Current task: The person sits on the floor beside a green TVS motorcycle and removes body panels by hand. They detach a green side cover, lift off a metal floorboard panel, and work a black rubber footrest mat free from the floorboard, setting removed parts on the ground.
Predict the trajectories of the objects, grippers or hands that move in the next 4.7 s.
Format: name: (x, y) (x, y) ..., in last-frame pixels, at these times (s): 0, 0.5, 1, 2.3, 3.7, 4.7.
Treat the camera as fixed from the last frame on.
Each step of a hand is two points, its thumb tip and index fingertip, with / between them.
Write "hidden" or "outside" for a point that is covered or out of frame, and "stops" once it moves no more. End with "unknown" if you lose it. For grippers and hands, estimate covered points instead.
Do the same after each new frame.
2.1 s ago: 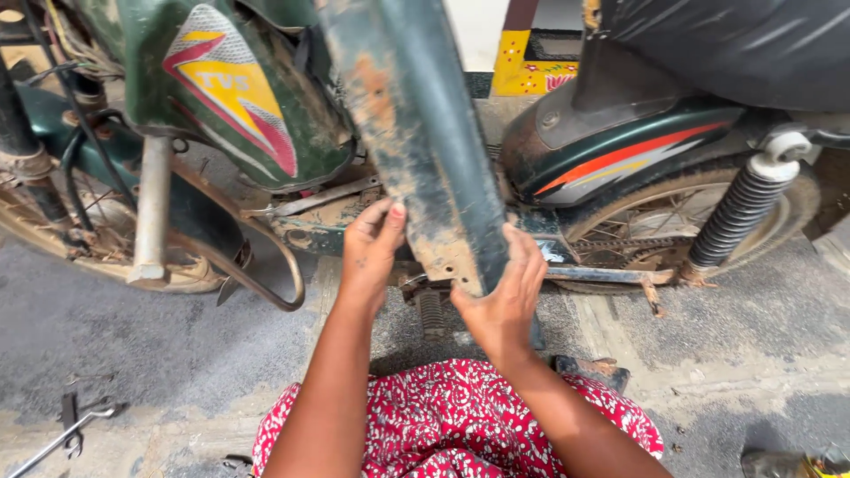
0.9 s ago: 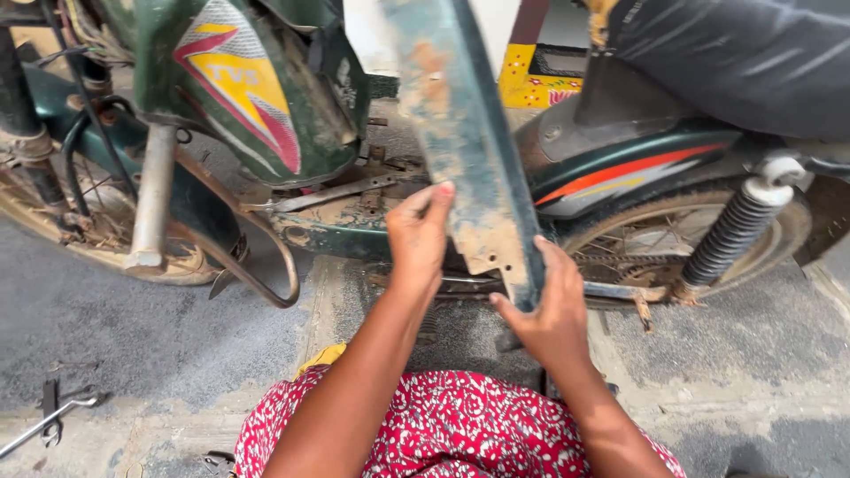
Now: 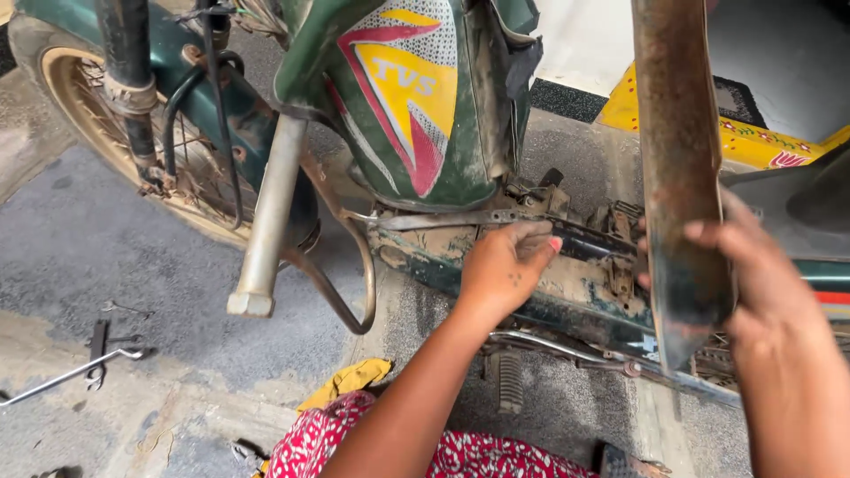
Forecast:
rusty green metal side panel: (680, 153) (638, 72) (579, 85) (566, 126) (565, 134) (542, 155)
left hand: (561, 243)/(548, 227) (561, 230)/(561, 216) (565, 224)/(572, 213) (384, 202)/(393, 206) (568, 259)/(562, 246) (563, 163)/(561, 161)
right hand: (683, 233)/(686, 182) (642, 111)/(640, 84) (632, 130)/(633, 82) (645, 154)/(643, 120) (642, 157)/(637, 124) (636, 172)/(628, 150)

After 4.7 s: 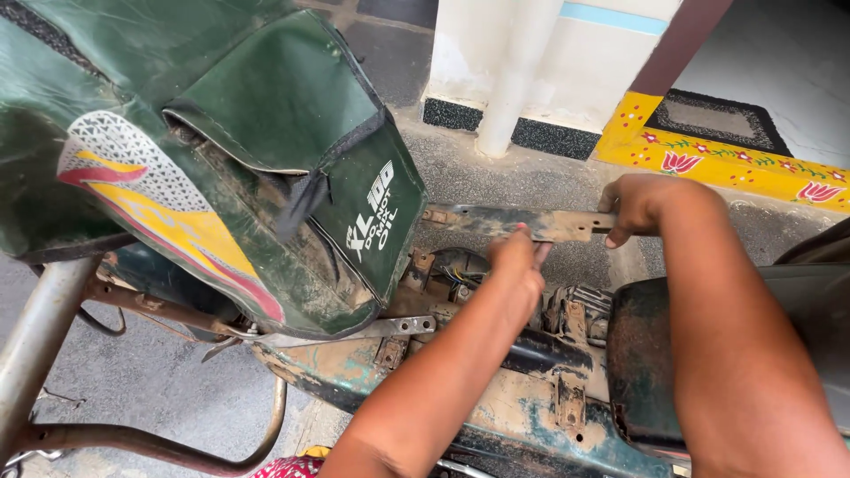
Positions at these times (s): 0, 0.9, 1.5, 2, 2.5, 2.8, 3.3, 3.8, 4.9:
rusty green metal side panel: (498, 222) (463, 239) (463, 237) (454, 240) (479, 249) (489, 247) (491, 252) (476, 252) (479, 262)
left hand: (527, 229)/(526, 225) (521, 246)/(506, 253) (506, 246)/(498, 249) (494, 252)/(490, 254) (477, 251)/(479, 257) (480, 249)/(479, 250) (479, 253)/(476, 253) (475, 260)/(469, 254) (473, 274)/(468, 261)
right hand: (611, 248)/(603, 215) (548, 272)/(511, 232) (536, 272)/(499, 227) (525, 281)/(491, 232) (517, 262)/(502, 217) (536, 225)/(531, 187) (520, 267)/(509, 216) (509, 282)/(499, 229) (498, 239)/(512, 268)

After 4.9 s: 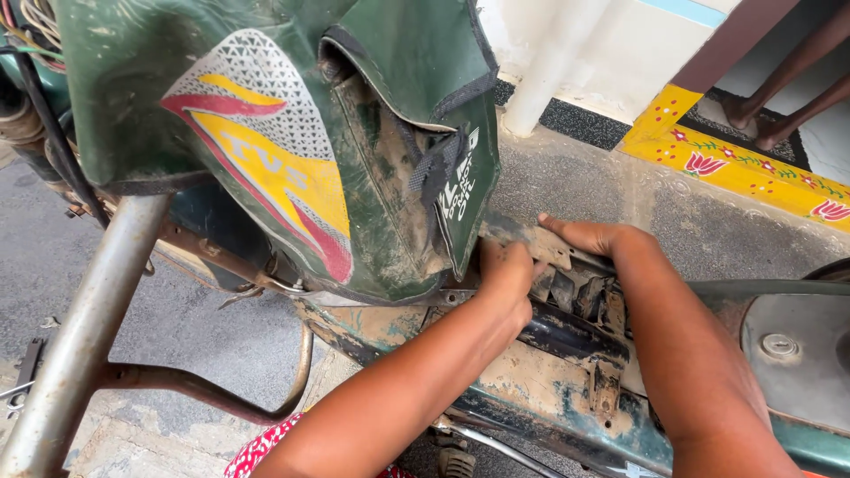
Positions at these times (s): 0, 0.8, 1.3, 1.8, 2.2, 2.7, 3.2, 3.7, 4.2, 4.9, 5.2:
rusty green metal side panel: (518, 235) (516, 264) (538, 264) (535, 274) (536, 276) (533, 278) (547, 269) (538, 276) (526, 263) (495, 267) (482, 252)
left hand: (518, 246)/(509, 232) (525, 416)/(538, 394) (516, 440)/(533, 410) (515, 439)/(533, 410) (519, 443)/(536, 412) (517, 438)/(534, 409) (524, 429)/(538, 400) (525, 419)/(539, 391) (526, 429)/(541, 397) (523, 437)/(519, 427) (525, 459)/(521, 448)
right hand: (540, 214)/(544, 246) (511, 226)/(518, 235) (508, 241)/(516, 220) (502, 260)/(497, 232) (497, 269)/(500, 232) (492, 285)/(495, 223) (498, 275)/(504, 229) (497, 275)/(494, 243) (497, 223)/(500, 212) (472, 228)/(479, 216) (476, 209)/(485, 213)

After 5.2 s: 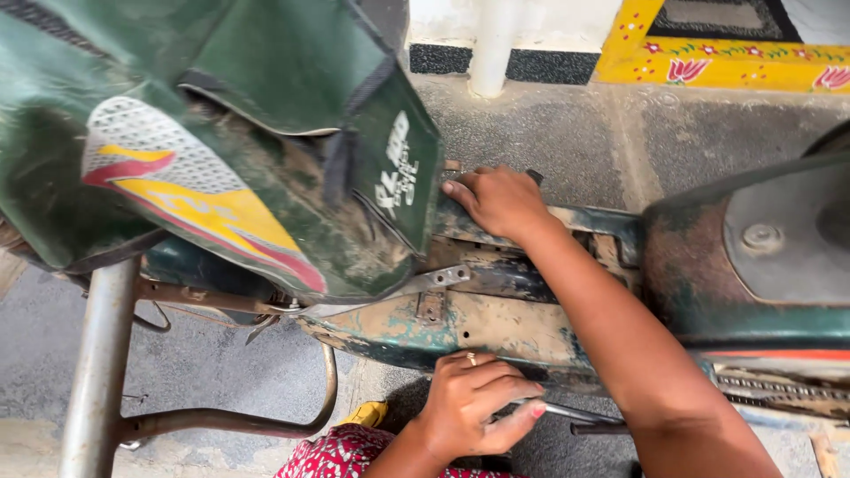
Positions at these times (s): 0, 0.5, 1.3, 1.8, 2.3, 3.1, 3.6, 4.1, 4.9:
rusty green metal side panel: (465, 226) (453, 221) (468, 223) (478, 224) (482, 219) (458, 202) (450, 204) (475, 211) (468, 210)
left hand: (540, 404)/(534, 396) (506, 388)/(501, 383) (231, 310)/(222, 282) (249, 423)/(243, 379) (112, 356)/(128, 336) (241, 191)/(278, 189) (234, 202)/(268, 193) (223, 189)/(257, 182) (233, 203)/(255, 200)
right hand: (446, 188)/(458, 188) (443, 188)/(457, 187) (480, 213)/(477, 189) (506, 235)/(501, 200) (517, 245)/(517, 212) (469, 195)/(481, 173) (445, 180)/(464, 168) (460, 162)/(482, 177) (472, 166)/(490, 183)

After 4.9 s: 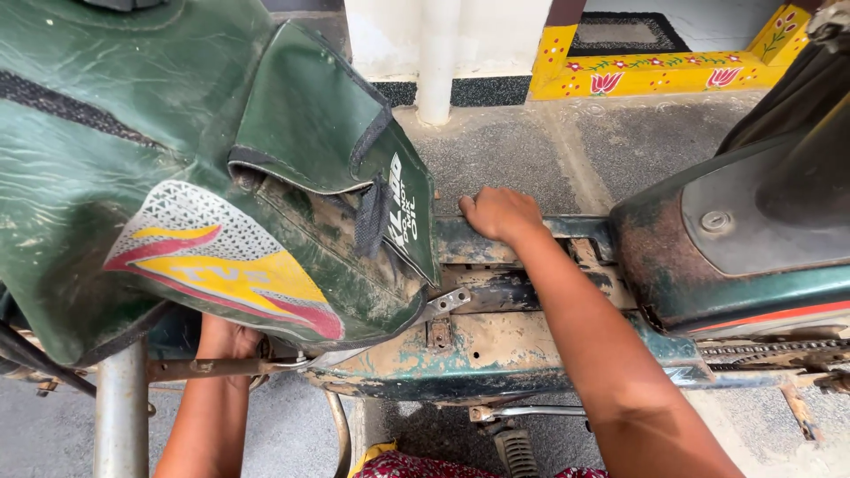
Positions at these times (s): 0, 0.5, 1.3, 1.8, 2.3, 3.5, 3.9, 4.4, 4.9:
rusty green metal side panel: (464, 242) (460, 245) (467, 246) (462, 244) (454, 247) (471, 261) (470, 271) (477, 282) (477, 282)
left hand: (224, 270)/(245, 263) (226, 261)/(248, 246) (221, 262)/(243, 246) (221, 258)/(243, 244) (227, 262)/(241, 250) (229, 266)/(259, 254) (237, 280)/(256, 273) (148, 344)/(218, 309) (195, 379)/(241, 360)
right hand: (462, 201)/(480, 213) (460, 198)/(483, 214) (459, 201)/(484, 222) (465, 202)/(485, 217) (448, 209)/(466, 217) (528, 198)/(558, 207) (516, 265)/(538, 245) (643, 333)/(641, 329) (815, 372)/(803, 359)

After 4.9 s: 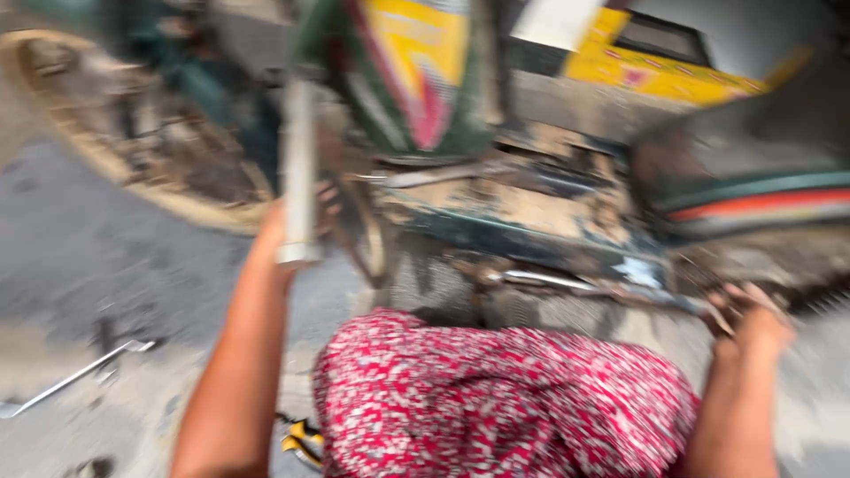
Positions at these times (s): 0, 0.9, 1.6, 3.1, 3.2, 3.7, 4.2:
rusty green metal side panel: (551, 141) (551, 141) (527, 106) (513, 100) (512, 95) (513, 88) (506, 131)
left hand: (296, 180)/(323, 185) (322, 205)/(331, 198) (326, 108)/(331, 96) unknown
right hand: (755, 291)/(748, 285) (680, 260)/(684, 252) (589, 119)/(580, 91) (562, 113)/(549, 70) (564, 112)/(550, 65) (577, 79)/(559, 43) (589, 133)/(563, 104)

